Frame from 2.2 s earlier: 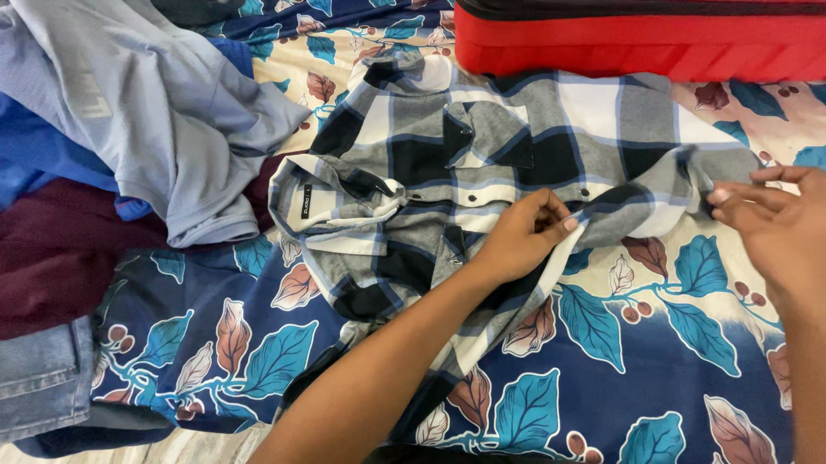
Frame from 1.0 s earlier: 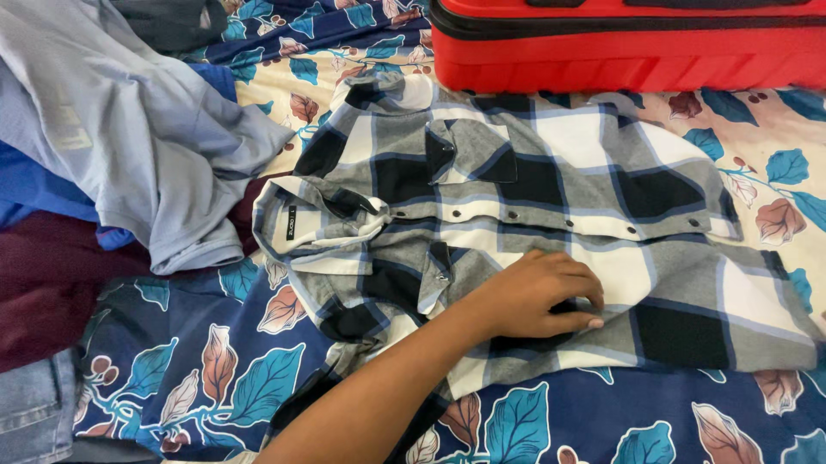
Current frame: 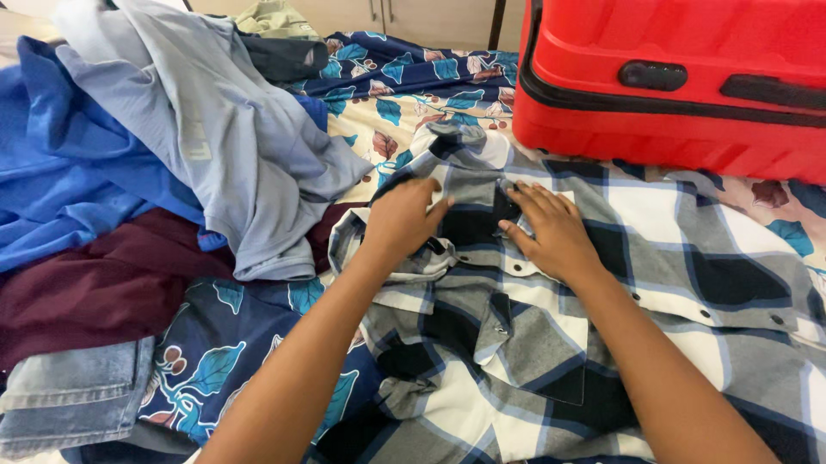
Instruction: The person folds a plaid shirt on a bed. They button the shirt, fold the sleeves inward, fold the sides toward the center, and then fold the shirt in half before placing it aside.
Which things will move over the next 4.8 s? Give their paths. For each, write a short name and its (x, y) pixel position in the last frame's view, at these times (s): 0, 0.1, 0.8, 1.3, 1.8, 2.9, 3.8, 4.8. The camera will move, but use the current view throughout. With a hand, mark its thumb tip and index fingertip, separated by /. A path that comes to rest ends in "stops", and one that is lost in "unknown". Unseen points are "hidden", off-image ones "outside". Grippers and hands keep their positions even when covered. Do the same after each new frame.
black, white and grey plaid shirt: (581, 303) (578, 302) (577, 298) (575, 293) (571, 293) (566, 293) stops
left hand: (450, 200)/(436, 191) (445, 165)/(434, 147) (423, 163)/(404, 144) (462, 120)/(470, 92) (459, 200)/(455, 186) (454, 194)/(450, 175) (468, 195)/(443, 168) (467, 195)/(448, 165)
right hand: (503, 227)/(511, 191) (503, 228)/(510, 196) (497, 226)/(503, 206) (519, 210)/(517, 193) (526, 196)/(525, 191) (514, 224)/(549, 222) (583, 241)/(611, 257) (552, 227)/(562, 220)

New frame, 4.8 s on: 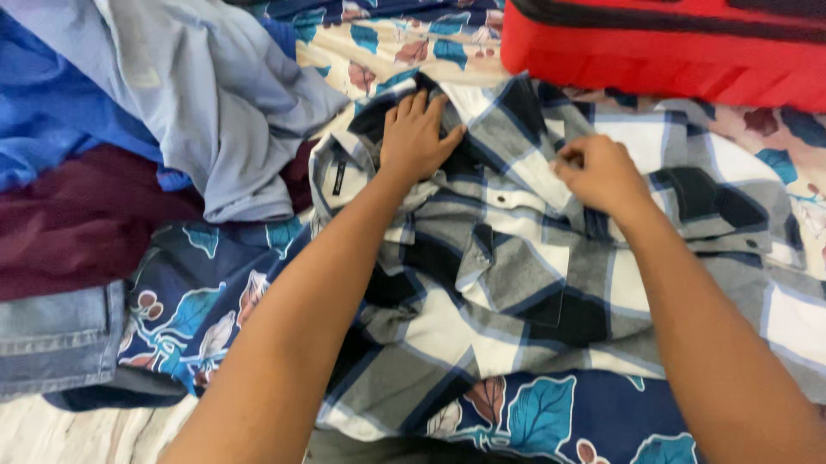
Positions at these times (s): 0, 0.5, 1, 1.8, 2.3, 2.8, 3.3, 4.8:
black, white and grey plaid shirt: (561, 232) (543, 231) (558, 238) (572, 235) (568, 234) (574, 232) (565, 225) (571, 233)
left hand: (462, 129)/(441, 95) (503, 184)/(507, 163) (501, 203)/(527, 157) (469, 185)/(472, 169) (456, 176)/(457, 158) (451, 154)/(458, 133) (451, 143)/(472, 109) (446, 106)/(455, 84)
right hand: (554, 162)/(564, 154) (552, 170)/(543, 156) (547, 162)/(542, 160) (604, 172)/(602, 170) (657, 212)/(647, 208) (584, 189)/(593, 200) (519, 109)/(529, 115) (566, 164)/(563, 161)

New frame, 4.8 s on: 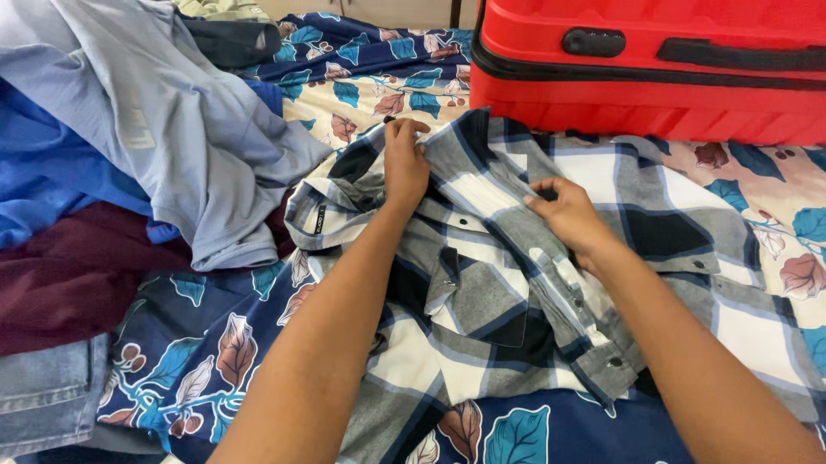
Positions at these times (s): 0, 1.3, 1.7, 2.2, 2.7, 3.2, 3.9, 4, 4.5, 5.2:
left hand: (418, 150)/(424, 132) (505, 245)/(513, 203) (486, 214)/(478, 180) (471, 210)/(432, 149) (500, 242)/(504, 224) (441, 141)/(427, 110) (468, 195)/(458, 152) (468, 196)/(458, 153) (469, 198)/(460, 153) (371, 194)/(345, 167)
right hand: (525, 198)/(524, 195) (566, 178)/(538, 159) (502, 180)/(496, 163) (510, 225)/(503, 203) (545, 192)/(536, 186) (551, 191)/(552, 176) (670, 193)/(693, 189) (684, 186)/(704, 187) (535, 199)/(545, 159) (459, 240)/(466, 187)

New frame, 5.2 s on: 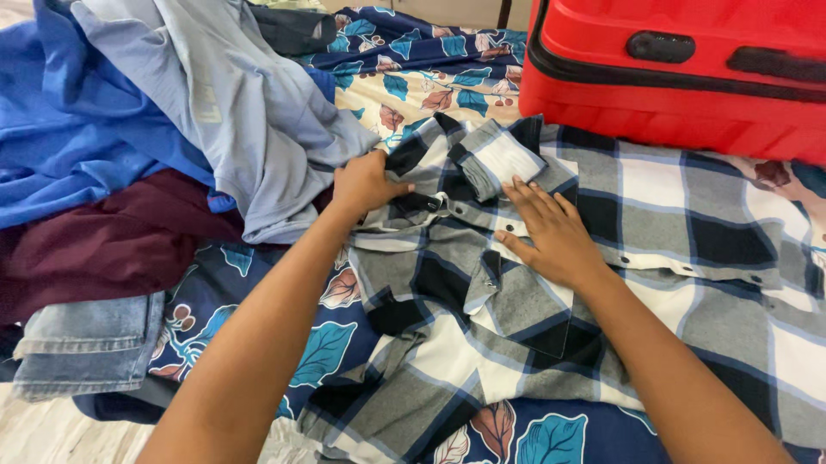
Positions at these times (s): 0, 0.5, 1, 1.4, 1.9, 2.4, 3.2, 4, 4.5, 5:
black, white and grey plaid shirt: (574, 264) (573, 255) (567, 251) (560, 256) (562, 267) (566, 265) (584, 265) (579, 250) (571, 250) (568, 247)
left hand: (411, 187)/(385, 159) (401, 114)/(405, 91) (480, 218)/(483, 180) (468, 221)/(470, 190) (384, 294)/(345, 282) (354, 420)/(341, 365) (492, 185)/(494, 177) (522, 277)/(529, 240) (524, 284)/(535, 251) (506, 246)/(527, 227)
right hand: (499, 236)/(508, 184) (497, 217)/(504, 171) (494, 215)/(498, 179) (428, 417)/(406, 373) (410, 403)/(399, 382) (417, 336)/(397, 296) (444, 340)/(424, 308) (548, 167)/(570, 141) (564, 162)/(564, 145) (581, 144)/(564, 135)

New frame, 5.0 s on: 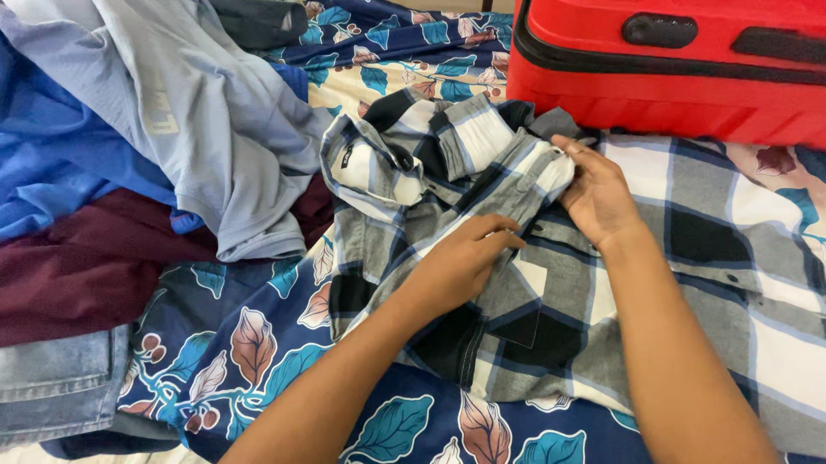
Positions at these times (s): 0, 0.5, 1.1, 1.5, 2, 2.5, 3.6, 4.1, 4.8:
black, white and grey plaid shirt: (565, 260) (570, 261) (567, 276) (563, 275) (565, 280) (570, 299) (576, 281) (562, 272) (553, 265)
left hand: (500, 262)/(521, 242) (491, 234)/(500, 197) (482, 264)/(487, 187) (501, 322)/(504, 256) (495, 350)/(497, 285) (427, 350)/(402, 342) (483, 299)/(488, 248) (484, 290)/(485, 243) (479, 283)/(473, 235)
right hand: (576, 148)/(559, 139) (527, 196)/(521, 149) (515, 246)/(521, 229) (510, 243)/(518, 204) (489, 230)/(500, 218) (450, 354)/(463, 334) (500, 360)/(487, 293) (565, 273)/(563, 217) (580, 262)/(587, 217)

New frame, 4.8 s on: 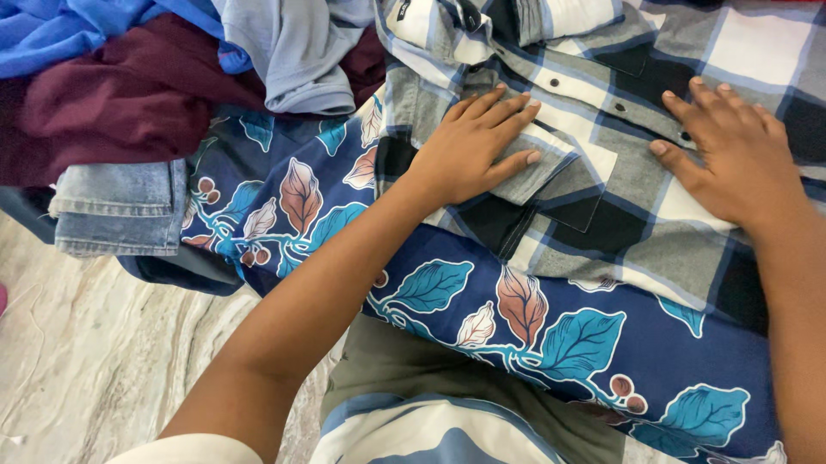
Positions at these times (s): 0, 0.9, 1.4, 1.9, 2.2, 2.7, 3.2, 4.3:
black, white and grey plaid shirt: (622, 148) (636, 164) (630, 166) (644, 153) (655, 116) (629, 153) (623, 167) (625, 167)
left hand: (534, 159)/(535, 106) outside (522, 24)/outside outside outside (500, 148)/(500, 142) (557, 167)/(533, 150) (549, 147)/(548, 121)
right hand: (654, 149)/(675, 98) (795, 56)/(803, 31) (786, 79)/(819, 51) outside outside outside outside outside

